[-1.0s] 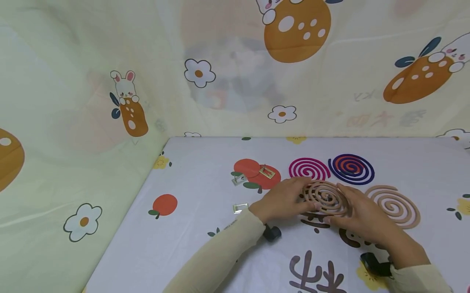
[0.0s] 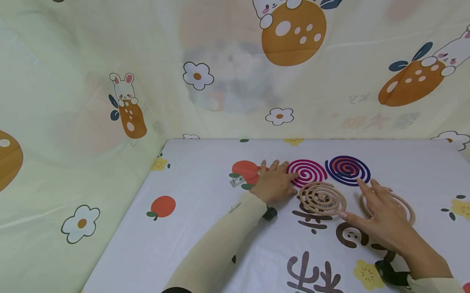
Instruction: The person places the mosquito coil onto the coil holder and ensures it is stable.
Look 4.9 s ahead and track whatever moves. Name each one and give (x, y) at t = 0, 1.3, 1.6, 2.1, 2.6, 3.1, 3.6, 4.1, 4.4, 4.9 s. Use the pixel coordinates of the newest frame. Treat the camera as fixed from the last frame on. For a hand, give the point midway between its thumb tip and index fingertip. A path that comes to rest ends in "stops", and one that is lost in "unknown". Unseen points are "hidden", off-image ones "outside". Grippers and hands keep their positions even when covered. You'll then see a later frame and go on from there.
magenta mosquito coil: (307, 173) (280, 196) (279, 205) (284, 217) (289, 234) (301, 251) stops
left hand: (303, 182) (283, 210) (287, 209) (291, 217) (292, 233) (304, 248) (297, 231) (265, 166) (266, 165) (268, 170)
right hand: (354, 193) (341, 197) (332, 202) (324, 221) (309, 242) (307, 247) stops

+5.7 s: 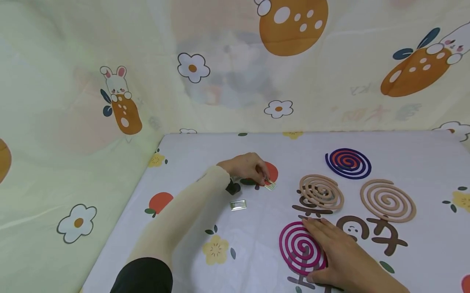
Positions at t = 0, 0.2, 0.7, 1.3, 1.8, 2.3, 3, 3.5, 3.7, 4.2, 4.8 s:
magenta mosquito coil: (303, 247) (303, 247) (301, 251) (302, 252) (306, 255) (312, 252) (307, 244) (306, 241) (306, 239) (302, 236) (299, 235)
small metal coil holder: (269, 185) (271, 192) (275, 213) (276, 225) (282, 230) (285, 229) (287, 233) (293, 238) stops
left hand: (272, 181) (274, 188) (278, 206) (278, 219) (283, 225) (288, 226) (284, 241) (290, 250) (291, 252) unknown
right hand: (309, 245) (307, 244) (307, 238) (310, 238) (314, 238) (320, 230) (317, 223) (316, 221) (315, 220) (312, 218) (309, 218)

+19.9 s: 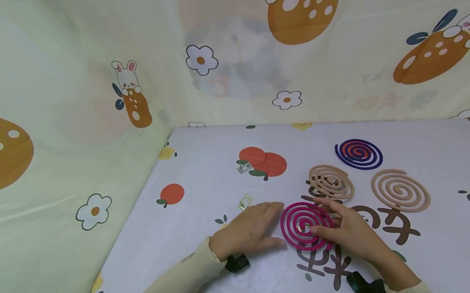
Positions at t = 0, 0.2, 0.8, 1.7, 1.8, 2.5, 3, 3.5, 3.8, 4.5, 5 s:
magenta mosquito coil: (307, 225) (306, 226) (301, 220) (304, 223) (305, 224) (305, 225) (298, 213) (284, 196) (279, 188) (275, 174) (274, 172)
left hand: (291, 221) (293, 223) (296, 218) (297, 222) (298, 222) (298, 224) (291, 212) (278, 196) (273, 188) (270, 176) (270, 173)
right hand: (315, 212) (315, 220) (309, 221) (312, 224) (312, 224) (314, 223) (308, 211) (297, 196) (292, 189) (288, 175) (287, 173)

